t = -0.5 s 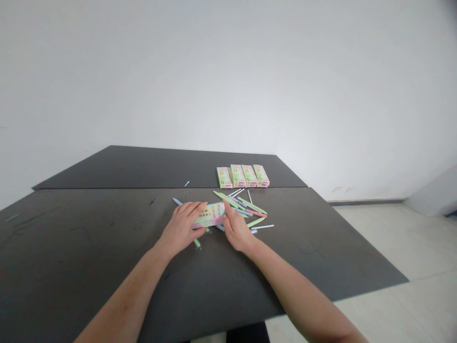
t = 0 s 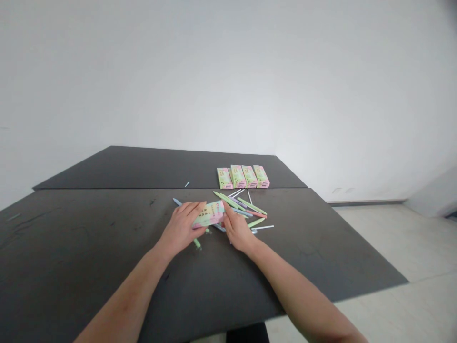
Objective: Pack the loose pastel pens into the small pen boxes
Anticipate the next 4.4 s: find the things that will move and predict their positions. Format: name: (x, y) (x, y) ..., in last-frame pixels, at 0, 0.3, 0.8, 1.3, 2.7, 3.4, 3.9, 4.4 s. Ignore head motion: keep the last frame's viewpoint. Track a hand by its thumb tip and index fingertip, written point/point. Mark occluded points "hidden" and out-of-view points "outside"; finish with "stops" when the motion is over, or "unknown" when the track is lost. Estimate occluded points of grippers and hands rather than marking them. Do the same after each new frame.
pink and green pen box: (208, 214) (207, 214) (207, 213) (207, 213) (214, 205) (187, 192) (183, 191) (182, 190)
pink and green pen box: (224, 178) (224, 178) (224, 178) (224, 178) (224, 178) (219, 178) (217, 179) (206, 187)
left hand: (202, 225)/(206, 205) (202, 225)/(206, 205) (203, 223)/(205, 203) (203, 224)/(205, 203) (209, 224)/(204, 201) (191, 209)/(179, 194) (188, 207)/(175, 193) (186, 206)/(174, 193)
right hand: (225, 216)/(221, 201) (221, 221)/(222, 200) (222, 217)/(222, 199) (221, 219)/(220, 203) (217, 206)/(218, 208) unknown

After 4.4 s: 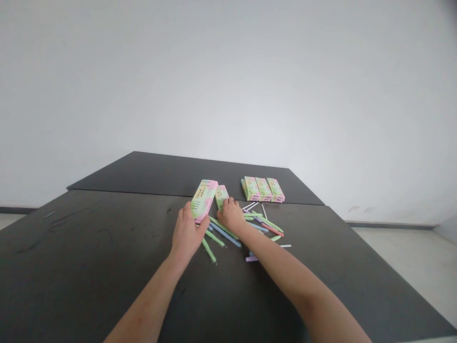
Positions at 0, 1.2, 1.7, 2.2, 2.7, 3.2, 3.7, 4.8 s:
pink and green pen box: (204, 200) (235, 188) (235, 189) (236, 187) stops
pink and green pen box: (222, 197) (217, 202) (217, 202) (217, 202) (217, 202) (217, 201) (216, 201) (227, 222)
pastel blue pen: (209, 228) (209, 228) (209, 228) (209, 228) (209, 228) (203, 220) (200, 221) (210, 225)
left hand: (205, 215)/(193, 202) (207, 223)/(207, 207) (206, 226)/(210, 213) (205, 227)/(211, 217) (205, 226)/(211, 217) (202, 223)/(207, 214) (196, 218)/(200, 209) (219, 233)/(220, 210)
right hand: (221, 211)/(225, 205) (235, 189)/(238, 187) (236, 195)/(238, 192) (232, 197)/(233, 191) (233, 195)/(234, 189) unknown

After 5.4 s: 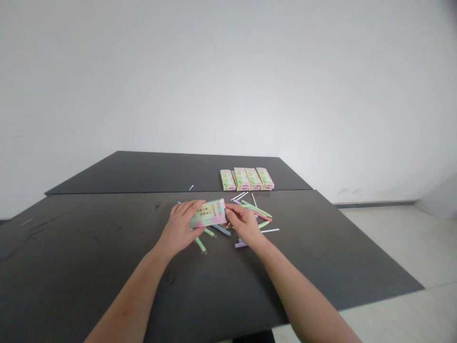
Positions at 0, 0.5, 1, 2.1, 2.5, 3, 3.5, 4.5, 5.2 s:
pink and green pen box: (208, 213) (209, 215) (210, 218) (195, 204) (190, 199) (192, 200) (193, 201) (198, 204) (197, 205)
left hand: (200, 223)/(205, 204) (197, 223)/(206, 205) (197, 226)/(207, 207) (189, 214)/(188, 195) (186, 210)/(180, 192) (186, 211)/(182, 193) (188, 211)/(184, 193) (194, 214)/(190, 194) (192, 214)/(190, 194)
right hand: (225, 211)/(218, 211) (225, 218)/(220, 221) (229, 219)/(225, 218) (225, 216)/(221, 212) (218, 228)/(218, 227) (219, 231)/(222, 227) (222, 232)/(224, 229) (223, 233)/(223, 229) (226, 233)/(225, 230)

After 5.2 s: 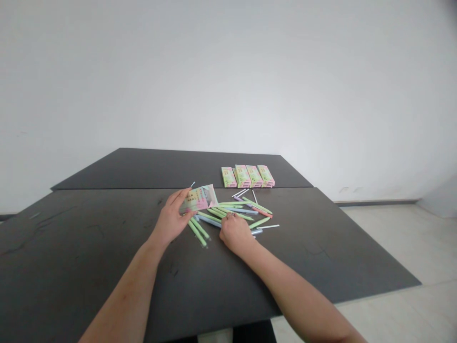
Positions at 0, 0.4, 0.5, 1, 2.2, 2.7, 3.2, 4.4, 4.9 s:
pink and green pen box: (196, 199) (195, 198) (194, 197) (194, 198) (198, 199) (199, 199) (200, 202) (203, 206) (203, 207)
pastel blue pen: (212, 222) (220, 216) (224, 211) (230, 194) (231, 199) (230, 198) (231, 198) (222, 201) (221, 203)
left hand: (192, 209)/(190, 189) (191, 207)/(189, 188) (190, 207)/(187, 188) (189, 207)/(187, 189) (191, 208)/(192, 190) (190, 209)/(192, 190) (192, 210)/(196, 192) (193, 213)/(200, 194) (193, 214)/(200, 197)
right hand: (225, 227)/(224, 225) (230, 222)/(230, 221) (234, 217)/(232, 217) (250, 194)/(248, 193) (244, 200)/(240, 198) (246, 198)/(243, 197) (242, 200)/(238, 198) (233, 204)/(229, 202) (233, 205)/(228, 204)

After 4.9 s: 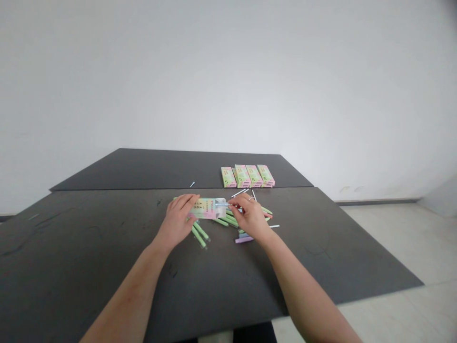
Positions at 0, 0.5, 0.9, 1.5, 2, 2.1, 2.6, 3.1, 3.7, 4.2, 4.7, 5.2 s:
pink and green pen box: (203, 208) (206, 208) (206, 208) (207, 209) (203, 204) (197, 199) (186, 191) (188, 192) (197, 198) (199, 202) stops
pastel blue pen: (195, 218) (195, 218) (195, 218) (195, 218) (195, 218) (195, 218) (190, 213) (196, 209) (233, 195) (228, 204) stops
left hand: (193, 215)/(200, 197) (198, 215)/(204, 197) (199, 215)/(204, 197) (200, 216)/(206, 198) (192, 212)/(198, 194) (187, 209)/(191, 190) (179, 203)/(174, 185) (181, 204)/(176, 185) (189, 208)/(188, 189) (190, 211)/(193, 192) (191, 211)/(195, 193) (193, 212)/(197, 194)
right hand: (233, 206)/(228, 205) (229, 209)/(224, 207) (229, 208)/(224, 205) (227, 208)/(223, 209) (228, 207)/(223, 205) (226, 205)/(221, 203) (194, 213)/(197, 214) (202, 211)/(204, 211) (253, 196)/(249, 196) (247, 204)/(241, 203) stops

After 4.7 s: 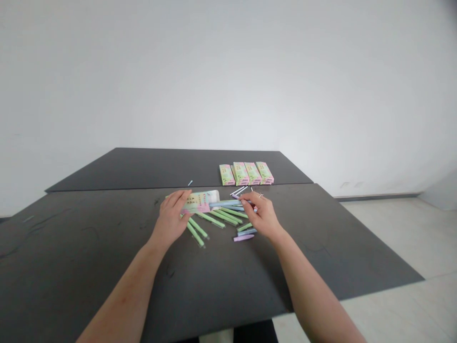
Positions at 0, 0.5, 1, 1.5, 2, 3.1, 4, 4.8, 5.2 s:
right hand: (244, 202)/(239, 202) (242, 203)/(237, 202) (235, 206)/(230, 205) (232, 208)/(228, 207) (246, 202)/(241, 201) (233, 208)/(228, 207) (250, 199)/(245, 199) (249, 202)/(243, 204) (242, 204)/(237, 205)

